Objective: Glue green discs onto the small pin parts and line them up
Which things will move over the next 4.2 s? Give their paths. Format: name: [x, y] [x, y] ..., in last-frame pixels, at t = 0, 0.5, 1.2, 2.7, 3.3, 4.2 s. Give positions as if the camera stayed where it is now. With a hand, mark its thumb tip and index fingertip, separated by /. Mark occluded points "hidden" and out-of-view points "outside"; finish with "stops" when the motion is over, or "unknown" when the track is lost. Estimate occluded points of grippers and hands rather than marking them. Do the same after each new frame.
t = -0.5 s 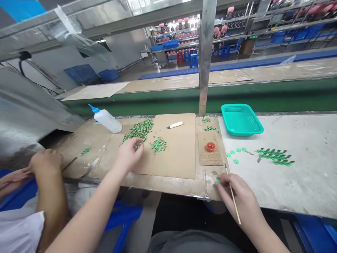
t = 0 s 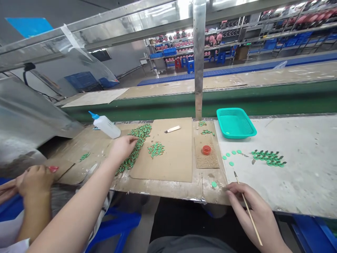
wooden glue applicator stick: [247, 208] [231, 192] [253, 213] [249, 178] [245, 180] [229, 175]
green and gold pin part: hidden [196, 172] [224, 194] [216, 180] [218, 181] hidden
left hand: [141, 138]/[138, 136] [197, 169]/[186, 168] [228, 195]/[226, 196] [217, 179]/[216, 180] [219, 180]/[217, 180] [218, 179]/[219, 181]
right hand: [229, 192]/[229, 192] [211, 182]/[207, 175] [220, 202]/[226, 201] [242, 180]/[245, 185] [229, 183]/[229, 187] [220, 179]/[217, 179]

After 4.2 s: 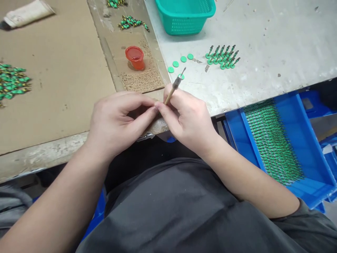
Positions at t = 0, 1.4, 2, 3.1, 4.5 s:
wooden glue applicator stick: [171, 93] [185, 84] [172, 79] [200, 96] [247, 115]
green disc: hidden [161, 111] hidden [141, 116] hidden
green and gold pin part: hidden [161, 108] hidden [130, 98] hidden
left hand: [158, 106]/[160, 109] [158, 107]/[159, 108] [158, 107]/[159, 108] [134, 82]/[120, 102] [221, 55]/[213, 60]
right hand: [157, 104]/[155, 106] [164, 96]/[165, 106] [157, 99]/[158, 104] [179, 97]/[182, 110] [235, 114]/[232, 119]

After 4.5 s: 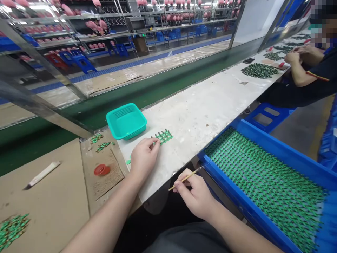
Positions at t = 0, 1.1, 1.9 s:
wooden glue applicator stick: [186, 178] [174, 188] [135, 188]
left hand: [159, 141]/[159, 142] [132, 167]/[135, 170] [110, 212]/[113, 206]
right hand: [175, 183]/[176, 188] [172, 196]/[168, 182] [127, 191]/[128, 194]

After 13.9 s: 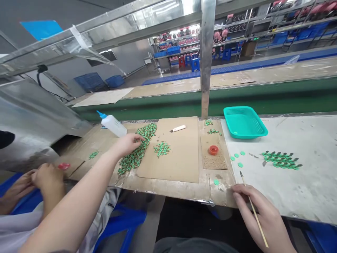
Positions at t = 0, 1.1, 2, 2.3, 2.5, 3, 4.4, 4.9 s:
wooden glue applicator stick: [253, 208] [250, 207] [254, 219] [252, 185] [254, 175] [254, 176] [238, 170] [234, 172]
green and gold pin part: hidden [180, 153] [225, 201] [217, 175] [218, 176] [219, 176] hidden hidden
left hand: [146, 144]/[143, 140] [181, 148]/[174, 153] [220, 193]/[222, 194] [214, 174]/[217, 176] [215, 174]/[217, 175] [216, 175]/[218, 176] [220, 178]/[221, 180] [221, 179]/[220, 180]
right hand: [235, 194]/[232, 191] [231, 189]/[225, 189] [234, 204]/[228, 202] [253, 185]/[241, 168] [250, 179]/[248, 174] [245, 179]/[241, 180] [223, 175]/[224, 184] [221, 175]/[222, 181]

